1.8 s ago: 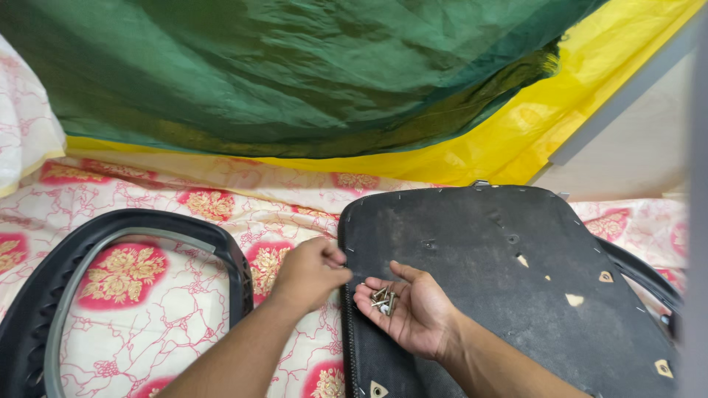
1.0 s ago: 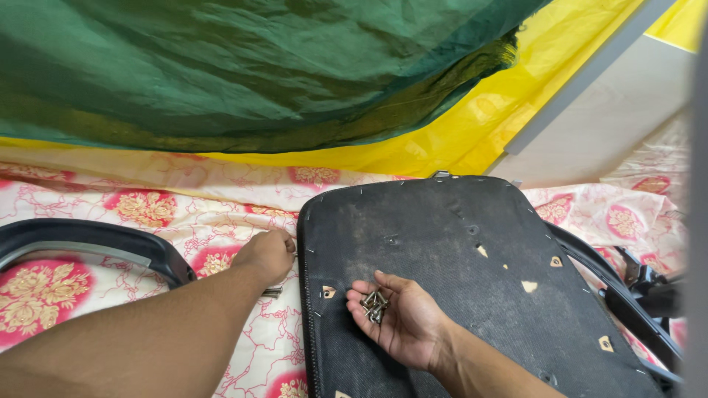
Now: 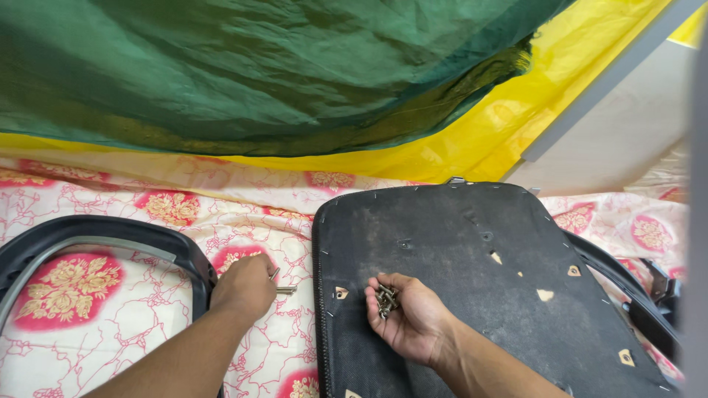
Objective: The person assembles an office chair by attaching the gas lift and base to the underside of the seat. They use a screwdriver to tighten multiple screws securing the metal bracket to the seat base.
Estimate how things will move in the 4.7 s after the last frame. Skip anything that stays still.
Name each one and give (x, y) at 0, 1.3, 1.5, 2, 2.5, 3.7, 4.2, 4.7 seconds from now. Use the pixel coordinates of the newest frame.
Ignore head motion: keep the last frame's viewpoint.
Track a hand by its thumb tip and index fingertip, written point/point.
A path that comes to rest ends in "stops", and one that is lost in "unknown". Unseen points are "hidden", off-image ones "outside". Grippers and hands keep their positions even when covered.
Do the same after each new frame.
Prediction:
black chair seat: (470, 304) (470, 304) (470, 304) (470, 304) (444, 303) (424, 321) (429, 322) (452, 317)
bunch of metal screws: (386, 301) (408, 317) (395, 311) (454, 280) (592, 270) hidden hidden hidden
few long screws: (285, 290) (316, 269) (321, 266) hidden hidden hidden hidden hidden
left hand: (269, 284)/(269, 274) (294, 300)/(284, 278) (327, 272)/(310, 261) (396, 274)/(368, 256) (324, 298)/(289, 322) (262, 299)/(212, 328) (279, 294)/(235, 317) (587, 332)/(553, 275)
right hand: (383, 275)/(374, 283) (404, 290)/(393, 301) (405, 271)/(381, 288) (452, 242)/(455, 260) (589, 241)/(592, 252) (539, 310)/(523, 322) (543, 324)/(525, 337) (543, 316)/(529, 329)

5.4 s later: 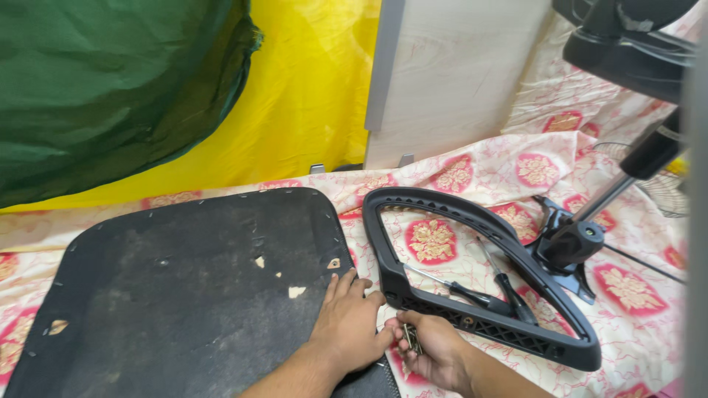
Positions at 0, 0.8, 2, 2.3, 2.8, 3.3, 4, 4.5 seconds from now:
bunch of metal screws: (410, 337) hidden hidden (458, 264) (468, 268) (476, 274) (497, 213) (513, 219)
left hand: (393, 331)/(378, 302) (408, 320)/(412, 300) (435, 337)/(413, 338) (426, 341)/(405, 344) (460, 337)/(422, 331) (427, 330)/(406, 342) (464, 266)/(445, 252) (452, 294)/(441, 287)
right hand: (402, 315)/(394, 327) (438, 301)/(439, 302) (407, 298)/(414, 297) (433, 258)/(433, 268) (438, 258)/(433, 270) (448, 260)/(439, 273) (495, 209)/(476, 206) (525, 217)/(507, 222)

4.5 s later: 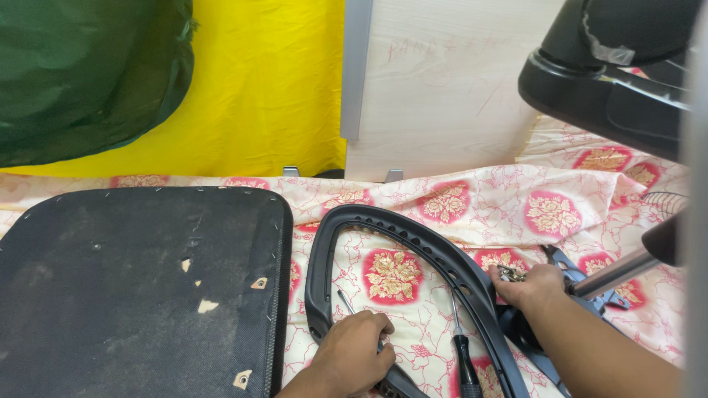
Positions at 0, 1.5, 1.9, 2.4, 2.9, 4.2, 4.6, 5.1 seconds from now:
chair base with gas lift and bracket: (664, 241) (664, 241) (664, 241) outside (703, 244) outside (469, 86) (99, 107)
black loop armrest: (407, 304) (409, 306) (399, 294) (383, 288) stops
left hand: (388, 350)/(384, 336) (381, 341)/(305, 324) (373, 318)/(304, 295) (393, 322)/(340, 268) (523, 365)/(503, 291) outside/(516, 329) outside/(357, 292) outside/(134, 297)
right hand: (537, 269)/(515, 268) (482, 356)/(497, 357) (527, 307)/(522, 329) (611, 264)/(629, 272) (608, 257)/(599, 272) (634, 187)/(628, 219) (386, 152)/(399, 183) (129, 182)/(159, 212)

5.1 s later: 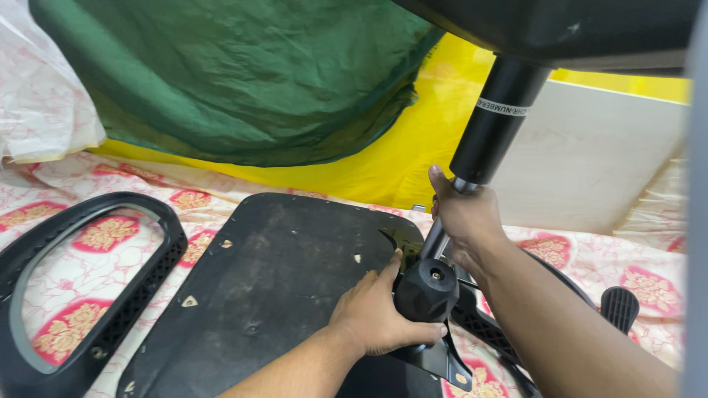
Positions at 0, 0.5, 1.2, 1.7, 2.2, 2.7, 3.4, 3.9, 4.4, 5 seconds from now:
chair base with gas lift and bracket: (496, 122) (327, 131) (319, 145) (316, 147) (325, 143) (318, 162) (300, 200) (295, 210) stops
left hand: (437, 338)/(384, 250) (307, 334)/(298, 257) (299, 318)/(290, 255) (301, 320)/(290, 256) (247, 332)/(241, 297) (238, 321)/(248, 308) (232, 315)/(244, 301) (230, 312)/(243, 301) (237, 320)/(246, 305) (237, 319)/(245, 304)
right hand: (431, 169)/(438, 190) (305, 177)/(315, 203) (296, 182)/(307, 201) (293, 184)/(306, 212) (337, 290)/(339, 289) (348, 328)/(350, 322) (345, 319)/(350, 314) (357, 308)/(355, 306) (370, 317)/(358, 311) (357, 319)/(359, 313)

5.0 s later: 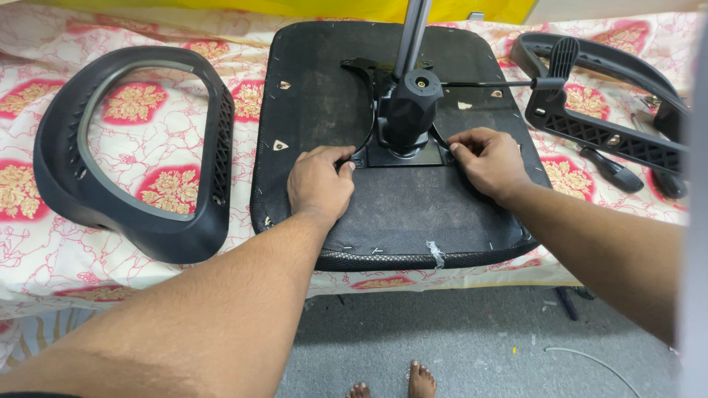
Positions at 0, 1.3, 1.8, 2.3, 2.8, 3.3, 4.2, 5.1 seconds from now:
chair base with gas lift and bracket: (415, 24) (414, 24) outside outside stops
black loop armrest: (603, 102) (603, 102) (603, 102) (603, 102) (571, 106) (580, 123) outside outside
left hand: (349, 165)/(351, 151) (349, 164)/(350, 149) (348, 167)/(348, 152) (381, 162)/(369, 135) (580, 160)/(544, 145) (624, 128)/(553, 143) (638, 123)/(613, 116) (630, 120)/(618, 111)
right hand: (456, 149)/(452, 144) (456, 145)/(452, 142) (460, 168)/(456, 150) (557, 164)/(548, 158) (665, 137)/(669, 153) (652, 168)/(653, 172) outside outside

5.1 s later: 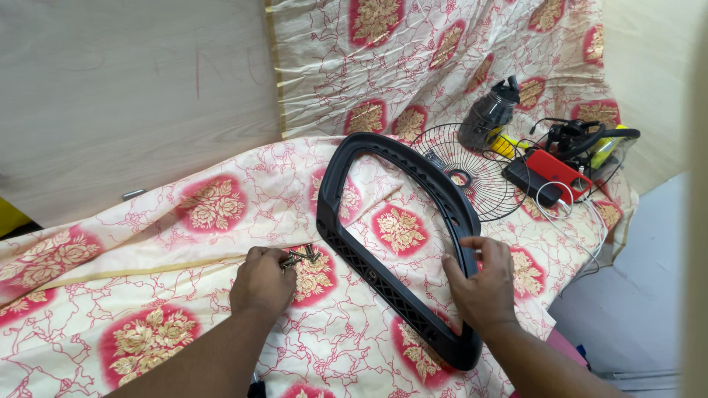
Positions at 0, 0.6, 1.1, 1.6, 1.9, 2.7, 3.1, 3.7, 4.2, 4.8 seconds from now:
black-handled screwdriver: (257, 389) (257, 389) (257, 389) (257, 389) (257, 389) (257, 389) (274, 369) (260, 354) outside outside
single metal screw: hidden hidden hidden (315, 265) (297, 290) outside outside outside outside outside
left hand: (290, 271)/(284, 255) (304, 273)/(304, 261) (303, 241)/(304, 239) (315, 255)/(316, 252) (296, 292)/(298, 278) outside outside outside outside outside
right hand: (447, 256)/(464, 244) (372, 274)/(378, 268) (359, 270)/(358, 269) (330, 268)/(327, 267) (309, 299)/(310, 295) outside outside (235, 367)/(246, 364) outside unknown

